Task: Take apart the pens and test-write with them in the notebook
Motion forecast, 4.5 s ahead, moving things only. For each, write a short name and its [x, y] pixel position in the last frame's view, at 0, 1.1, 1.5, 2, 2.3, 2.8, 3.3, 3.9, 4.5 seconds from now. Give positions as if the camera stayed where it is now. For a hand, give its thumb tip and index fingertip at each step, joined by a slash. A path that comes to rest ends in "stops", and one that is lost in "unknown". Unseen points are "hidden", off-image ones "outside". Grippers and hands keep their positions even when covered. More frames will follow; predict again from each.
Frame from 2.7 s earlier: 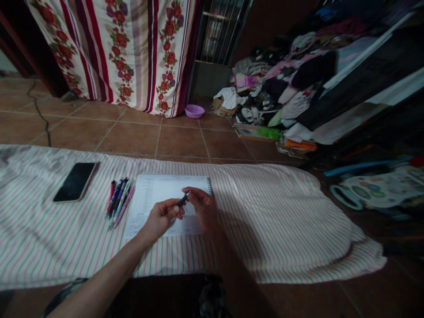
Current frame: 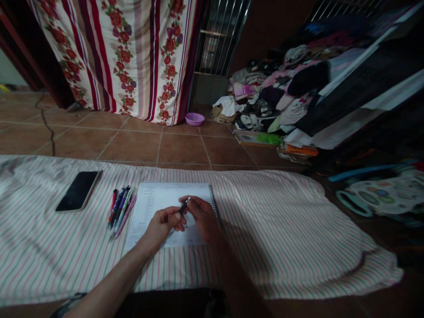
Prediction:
black pen with silver tip: [182, 209] [178, 227] [179, 226] [179, 211] [181, 213] [178, 227] [181, 212] [177, 213] [182, 211]

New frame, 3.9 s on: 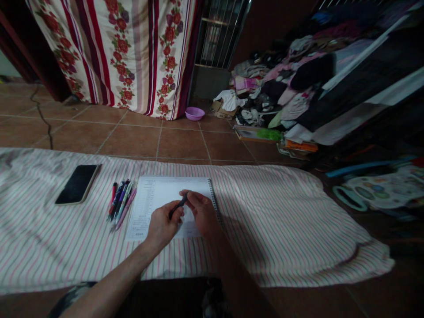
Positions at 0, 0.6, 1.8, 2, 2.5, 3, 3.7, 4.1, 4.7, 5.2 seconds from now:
black pen with silver tip: [177, 206] [183, 204] [181, 204] [180, 202] [190, 205] [192, 200] stops
left hand: [182, 209]/[185, 207] [189, 208]/[188, 217] [187, 208]/[186, 218] [185, 205]/[185, 211] [182, 206]/[189, 203] [185, 217]/[190, 203] stops
right hand: [189, 193]/[184, 194] [189, 194]/[182, 196] [187, 193]/[181, 196] [188, 192]/[181, 193] [200, 187]/[198, 187] [199, 186]/[199, 184] stops

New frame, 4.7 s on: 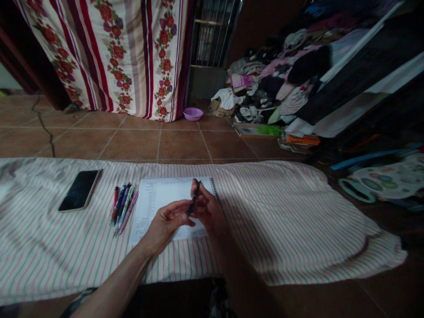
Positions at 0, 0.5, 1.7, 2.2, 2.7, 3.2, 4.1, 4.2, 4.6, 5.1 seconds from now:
black pen with silver tip: [194, 199] [194, 199] [194, 201] [193, 201] [194, 201] [194, 204] [192, 206] [194, 204] [196, 197] [187, 191]
left hand: [190, 217]/[192, 204] [189, 217]/[192, 201] [191, 219]/[193, 204] [191, 215]/[193, 201] [191, 216]/[193, 206] [191, 230]/[193, 204] [175, 211]/[177, 212] [177, 212]/[179, 213] [181, 232]/[190, 235] [186, 269]/[189, 269]
right hand: [199, 184]/[194, 182] [199, 183]/[197, 181] [197, 185]/[195, 184] [197, 186]/[195, 185] [197, 186]/[197, 184] [200, 186]/[198, 183] [186, 188]/[185, 186] [186, 188]/[185, 186] [187, 187]/[183, 182] [177, 197]/[174, 185]

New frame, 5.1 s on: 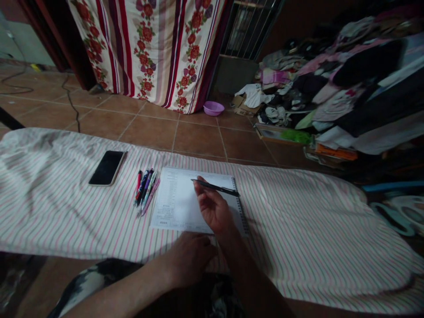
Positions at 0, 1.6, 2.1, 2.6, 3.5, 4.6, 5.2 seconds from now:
black pen with silver tip: [216, 188] hidden [180, 198] stops
left hand: [206, 263]/[210, 264] [167, 226]/[174, 213] [168, 226]/[171, 218] [168, 226]/[172, 217] [167, 226]/[171, 216] [168, 227]/[172, 213] [169, 226]/[173, 212]

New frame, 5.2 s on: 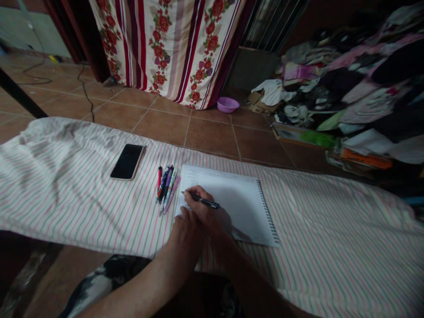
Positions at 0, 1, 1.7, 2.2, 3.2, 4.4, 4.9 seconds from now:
black pen with silver tip: [201, 200] [202, 201] [205, 199] [208, 199] [201, 196] [205, 196] [212, 196]
left hand: [193, 229]/[196, 214] [191, 229]/[194, 217] [192, 231]/[194, 217] [194, 230]/[197, 214] [193, 232]/[197, 215] [194, 230]/[197, 215] [196, 223]/[197, 223]

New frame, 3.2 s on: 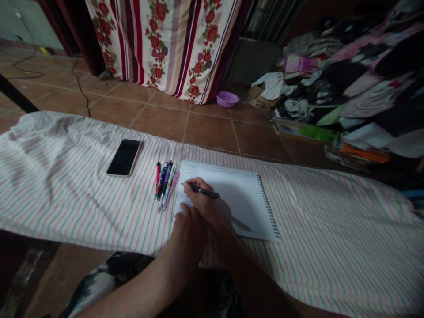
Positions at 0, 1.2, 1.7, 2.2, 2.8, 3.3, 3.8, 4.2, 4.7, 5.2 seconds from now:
black pen with silver tip: [201, 191] [205, 191] [213, 191] [230, 191] [249, 197] [255, 201] [251, 201] [246, 201] [245, 199] [244, 198]
left hand: [193, 228]/[196, 211] [194, 226]/[197, 210] [196, 218]/[197, 219] [233, 213]/[232, 211] [252, 221]/[250, 210] [258, 226]/[262, 214] [254, 227]/[261, 215] [250, 229]/[260, 217] stops
right hand: [187, 184]/[187, 186] [190, 182]/[190, 185] [196, 183]/[196, 181] [223, 180]/[219, 171] [242, 190]/[240, 175] [245, 196]/[244, 178] [241, 195]/[239, 178] [237, 194]/[235, 178] [236, 192]/[233, 177] [236, 190]/[233, 177]

